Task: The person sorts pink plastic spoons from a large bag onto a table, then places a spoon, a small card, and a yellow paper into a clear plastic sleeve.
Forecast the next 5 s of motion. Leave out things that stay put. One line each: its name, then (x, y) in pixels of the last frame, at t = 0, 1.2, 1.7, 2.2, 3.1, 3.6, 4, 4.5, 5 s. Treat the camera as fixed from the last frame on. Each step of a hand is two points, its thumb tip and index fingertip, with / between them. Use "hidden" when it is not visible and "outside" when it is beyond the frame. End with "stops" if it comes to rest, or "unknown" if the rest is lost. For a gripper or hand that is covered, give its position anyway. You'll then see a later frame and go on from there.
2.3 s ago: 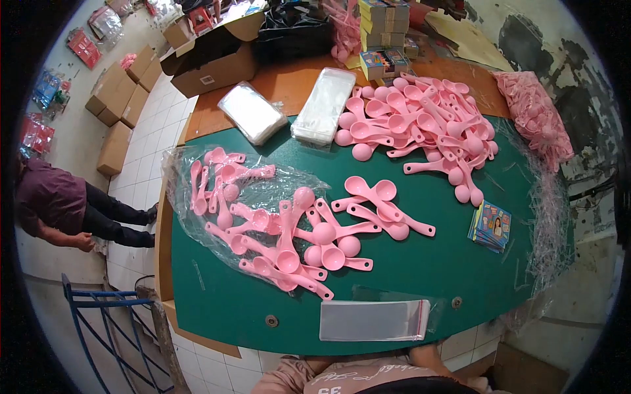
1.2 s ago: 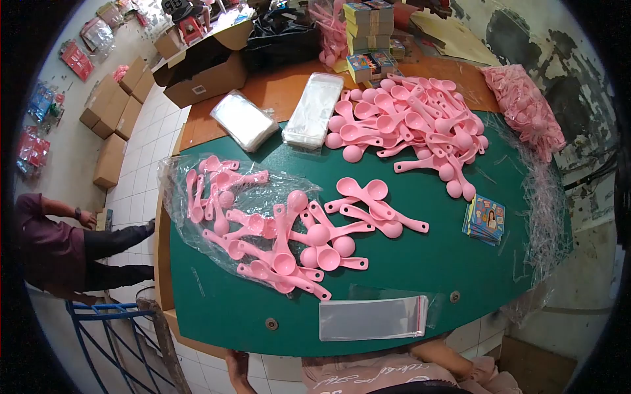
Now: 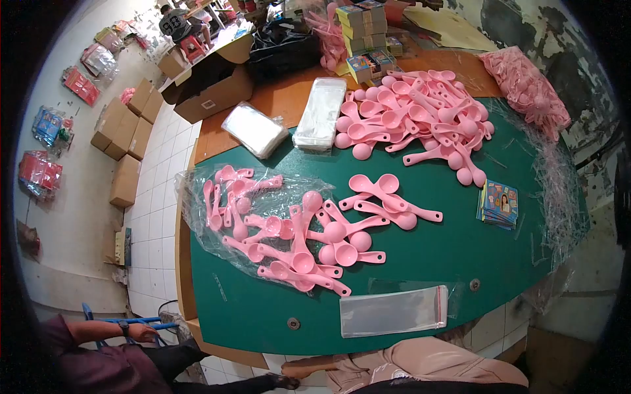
bunch of pink spoons: (388, 201) (388, 201) (388, 201) (388, 201) (381, 199) (390, 197) (408, 99) hidden hidden
bunch of pink spoons: (348, 238) (348, 238) (348, 238) (348, 238) (348, 238) (348, 238) (348, 238) (344, 237) (357, 255)
left hand: (256, 371)/(258, 366) outside/(287, 387) outside/(324, 388) (249, 304)/(259, 296) (167, 250)/(167, 244) stops
right hand: (307, 373)/(308, 367) (299, 384)/(299, 378) (314, 391)/(304, 387) (408, 213)/(409, 191) (371, 200)/(342, 175) (393, 197)/(387, 178) (396, 128)/(384, 103) (350, 239)/(343, 218) (362, 269)/(360, 251)

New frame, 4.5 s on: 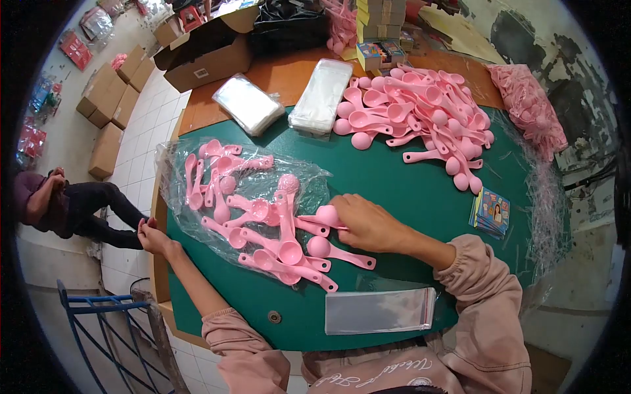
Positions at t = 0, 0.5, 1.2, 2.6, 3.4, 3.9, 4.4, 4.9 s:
bunch of pink spoons: (335, 229) (347, 249) hidden hidden hidden hidden hidden hidden
bunch of pink spoons: hidden hidden (288, 238) (288, 238) (357, 220) (372, 189) (412, 121) (418, 123)
left hand: (142, 226)/(142, 218) (142, 224)/(142, 217) (155, 198)/(154, 192) (177, 196)/(169, 186) (177, 196)/(168, 186) unknown
right hand: (342, 232)/(336, 209) (353, 264)/(353, 245) (365, 183)/(351, 168) (379, 201)/(371, 175) (377, 244)/(351, 215) (377, 196)/(356, 182) (418, 119)/(398, 113) (437, 165)/(433, 126)

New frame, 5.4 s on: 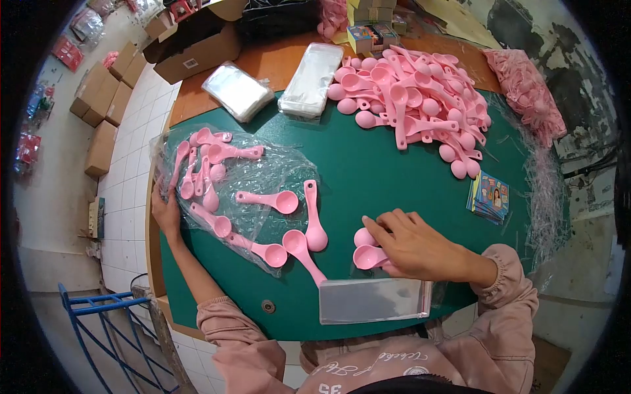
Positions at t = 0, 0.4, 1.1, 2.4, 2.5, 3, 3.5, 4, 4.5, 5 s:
large clear plastic bag: (233, 187) (233, 187) (234, 187) (191, 186) (182, 188) (196, 190) (204, 191) (211, 195) stops
bunch of pink spoons: (383, 251) (367, 230) (388, 163) hidden hidden hidden hidden hidden hidden hidden
bunch of pink spoons: hidden hidden hidden hidden hidden (312, 222) (323, 215) (323, 215) (321, 214) (345, 204)
bunch of pink spoons: hidden hidden (208, 175) (216, 173) (230, 183) (259, 221) stops
pink plastic spoon: (400, 113) (400, 113) (400, 113) (400, 113) (400, 113) (400, 113) (407, 134) stops
right hand: (388, 262)/(372, 221) (365, 226)/(360, 216) (392, 153)/(384, 141) (203, 225)/(183, 193) (207, 229)/(189, 198) (270, 225)/(254, 198) (398, 154)/(384, 142) (418, 386)/outside (344, 222)/(328, 188) (372, 207)/(367, 197)

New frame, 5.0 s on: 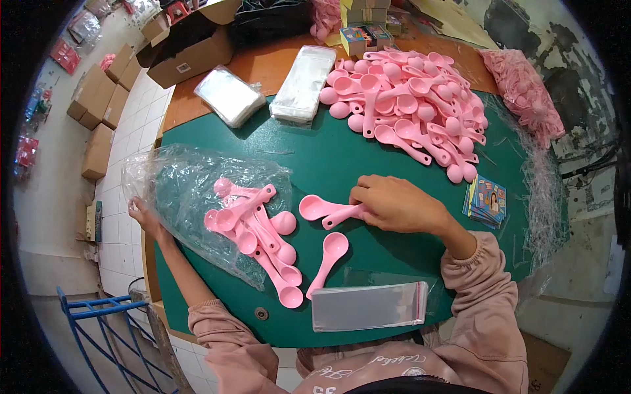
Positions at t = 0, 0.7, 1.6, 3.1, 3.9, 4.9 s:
bunch of pink spoons: (337, 211) (331, 206) (339, 215) (372, 140) stops
bunch of pink spoons: (254, 231) (254, 231) (254, 231) (341, 234) (338, 249) (355, 247)
left hand: (134, 197)/(133, 199) (132, 197)/(134, 199) (134, 196)/(136, 196) (138, 192)/(139, 192) (138, 191)/(140, 192) (139, 192)/(145, 192)
right hand: (364, 214)/(359, 204) (342, 218)/(344, 203) (346, 229)/(351, 214) (369, 242)/(351, 214) (345, 262)/(313, 242) (360, 261)/(335, 241)

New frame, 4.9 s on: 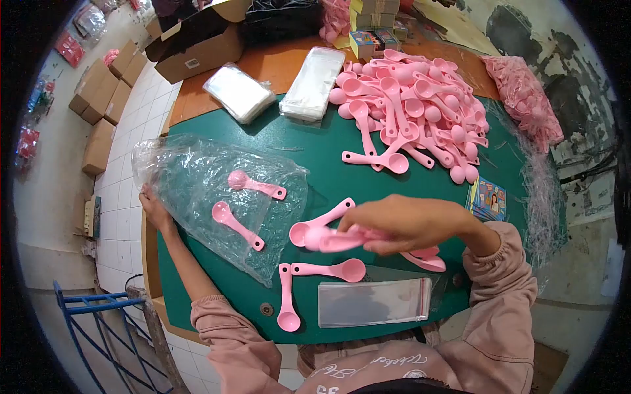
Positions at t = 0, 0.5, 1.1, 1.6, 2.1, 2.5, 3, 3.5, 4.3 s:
large clear plastic bag: (223, 195) (221, 194) (222, 193) (224, 195) (223, 194) (218, 192) (218, 186) (219, 187) (218, 179)
bunch of pink spoons: (365, 241) (377, 223) (413, 131) (410, 127) hidden hidden hidden hidden hidden
small bunch of pink spoons: (247, 205) (247, 205) (247, 205) (247, 205) (237, 221) (259, 227) (314, 262) (303, 270) (345, 235)
right hand: (371, 254)/(346, 235) (378, 236)/(350, 206) (417, 139)/(402, 120) (319, 224)/(297, 210) (237, 230)/(230, 215) (264, 238)/(257, 228) (316, 279)/(314, 249) (290, 296)/(277, 263) (334, 254)/(321, 221)

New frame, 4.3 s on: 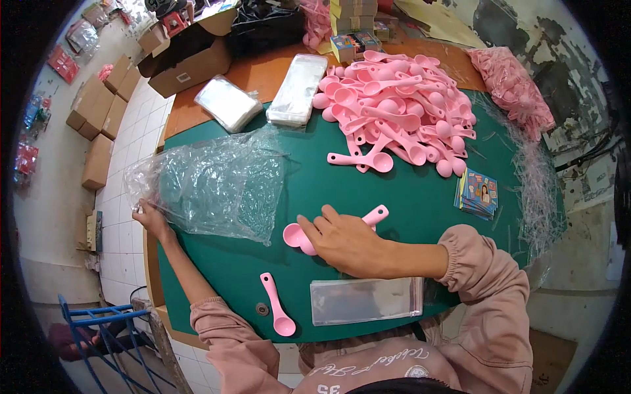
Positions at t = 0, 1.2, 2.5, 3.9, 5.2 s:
large clear plastic bag: (212, 187) (207, 191) outside (499, 53) (499, 53)
pink plastic spoon: (277, 307) (249, 239) hidden hidden hidden
pink plastic spoon: hidden (333, 184) (333, 184) (333, 184) (379, 197)
clear plastic sleeve: (389, 278) (389, 278) (389, 278) (411, 274) (360, 234)
left hand: (139, 199)/(143, 204) (139, 212)/(146, 205) (267, 178)/(238, 125) (369, 319)/(370, 279) (365, 224)/(369, 220)
right hand: (323, 252)/(307, 221) (252, 227)/(243, 217) (444, 27)/(437, 6) (452, 258)/(455, 253) (386, 203)/(373, 186)

